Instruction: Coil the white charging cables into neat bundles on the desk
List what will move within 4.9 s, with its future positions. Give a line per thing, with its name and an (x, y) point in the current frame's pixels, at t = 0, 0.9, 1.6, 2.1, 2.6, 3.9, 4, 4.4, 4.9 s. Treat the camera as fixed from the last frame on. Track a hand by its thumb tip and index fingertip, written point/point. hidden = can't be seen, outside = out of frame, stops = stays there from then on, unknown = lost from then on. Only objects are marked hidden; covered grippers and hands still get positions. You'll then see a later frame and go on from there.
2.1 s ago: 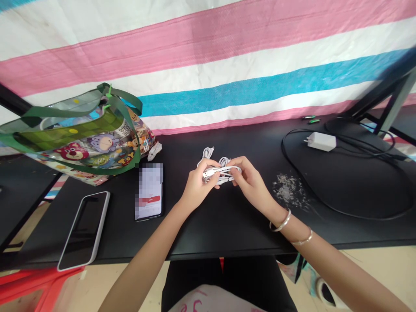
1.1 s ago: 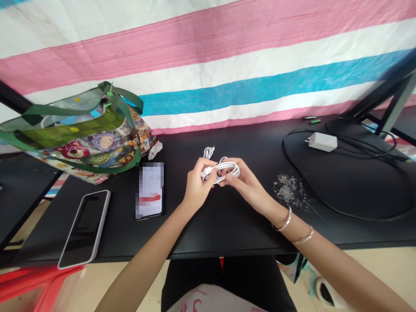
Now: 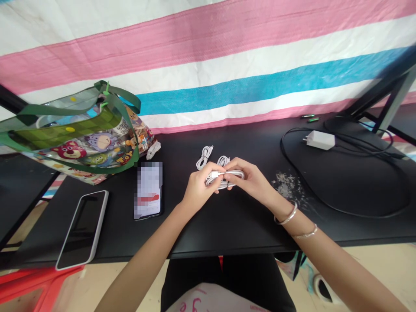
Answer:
white charging cable with black tie: (225, 176) (231, 168) (233, 169) (232, 172) (232, 173) (227, 176) (227, 176) (227, 178) (226, 181)
right hand: (222, 177)/(223, 173) (233, 161)/(233, 164) (235, 162)/(235, 164) (234, 165)/(235, 166) (233, 166)/(235, 167) (224, 167)/(226, 173) (223, 167)/(226, 173) (224, 167)/(227, 173) (224, 167)/(230, 172)

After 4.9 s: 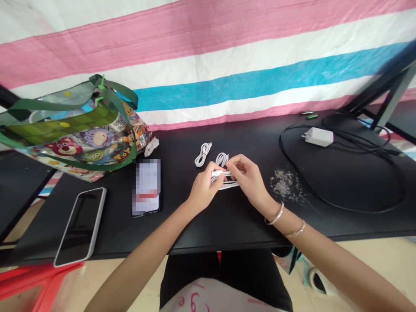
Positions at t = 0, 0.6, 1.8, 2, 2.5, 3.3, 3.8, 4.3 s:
left hand: (223, 175)/(223, 175) (217, 169)/(217, 170) (215, 169)/(215, 170) (215, 171)/(216, 171) (216, 174)/(217, 173) (220, 174)/(220, 175) (223, 173)/(220, 171) (227, 177)/(218, 175)
right hand: (222, 163)/(228, 168) (223, 165)/(225, 170) (219, 176)/(226, 179) (219, 175)/(229, 179) (220, 173)/(225, 177) (223, 167)/(229, 174) (223, 168)/(233, 172) (220, 168)/(236, 173)

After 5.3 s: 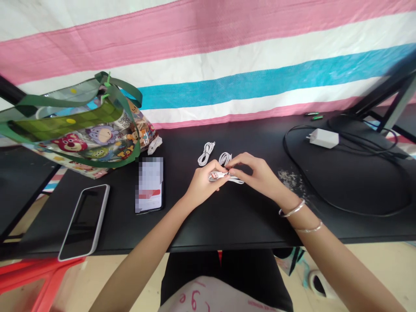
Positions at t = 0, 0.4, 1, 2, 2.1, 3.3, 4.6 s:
white charging cable with black tie: (226, 177) (222, 176) (216, 172) (218, 172) (219, 172) (221, 172) (216, 167)
left hand: (229, 177)/(222, 178) (226, 177)/(221, 177) (219, 171)/(220, 171) (220, 174)/(219, 174) (221, 173)/(219, 174) (223, 172)/(221, 168) (210, 165)/(211, 169)
right hand: (227, 170)/(226, 172) (224, 169)/(229, 174) (225, 167)/(229, 174) (222, 167)/(227, 173) (222, 167)/(226, 171) (223, 166)/(222, 171) (223, 160)/(218, 167)

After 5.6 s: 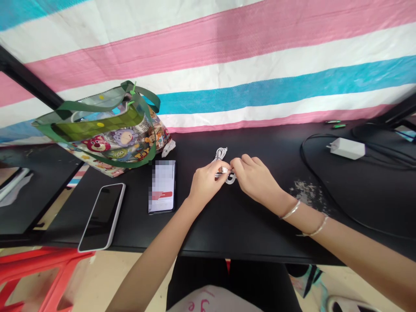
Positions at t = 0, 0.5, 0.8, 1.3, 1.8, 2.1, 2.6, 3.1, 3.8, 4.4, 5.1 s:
white charging cable with black tie: (228, 171) (229, 171) (229, 172) (228, 171) (227, 168) (225, 169) (225, 165) (231, 172) (233, 161) stops
left hand: (224, 170)/(228, 171) (223, 171)/(228, 172) (223, 169)/(227, 172) (226, 167)/(233, 168) (226, 166)/(225, 163) (227, 166)/(224, 167) (229, 169)/(222, 171) (238, 172)/(223, 181) (232, 170)/(229, 175) (236, 178)/(230, 181) (238, 180)/(230, 183)

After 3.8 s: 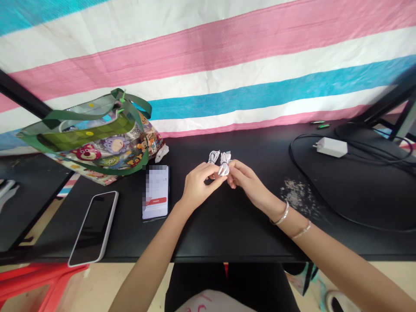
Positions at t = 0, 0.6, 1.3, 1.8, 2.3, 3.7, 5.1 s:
white charging cable with black tie: (224, 165) (225, 165) (225, 165) (229, 161) (221, 178) (229, 174) (228, 167)
left hand: (223, 173)/(221, 179) (228, 181)/(222, 185) (230, 183)/(222, 186) (226, 180)/(222, 183) (215, 173)/(219, 173) (222, 173)/(228, 175) (223, 174)/(228, 165)
right hand: (225, 165)/(230, 175) (228, 164)/(231, 175) (226, 165)/(229, 175) (231, 163)/(234, 174) (221, 176)/(224, 184) (221, 177)/(224, 181) (231, 160)/(238, 166)

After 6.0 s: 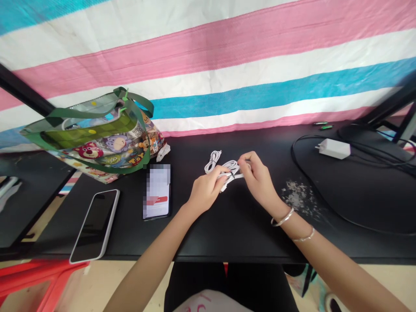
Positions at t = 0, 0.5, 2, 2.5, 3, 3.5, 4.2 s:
white charging cable with black tie: (232, 175) (234, 175) (230, 175) (249, 162) (242, 165) (234, 161) (235, 157)
left hand: (222, 176)/(228, 174) (228, 185)/(232, 172) (221, 176)/(225, 169) (217, 178)/(224, 172) (224, 181)/(222, 176) (223, 180)/(223, 178) (228, 176)/(227, 177)
right hand: (236, 160)/(240, 166) (238, 160)/(242, 164) (230, 173)/(233, 175) (251, 162)/(254, 167) (245, 167)/(245, 169) (240, 166)/(237, 167) (235, 159)/(232, 167)

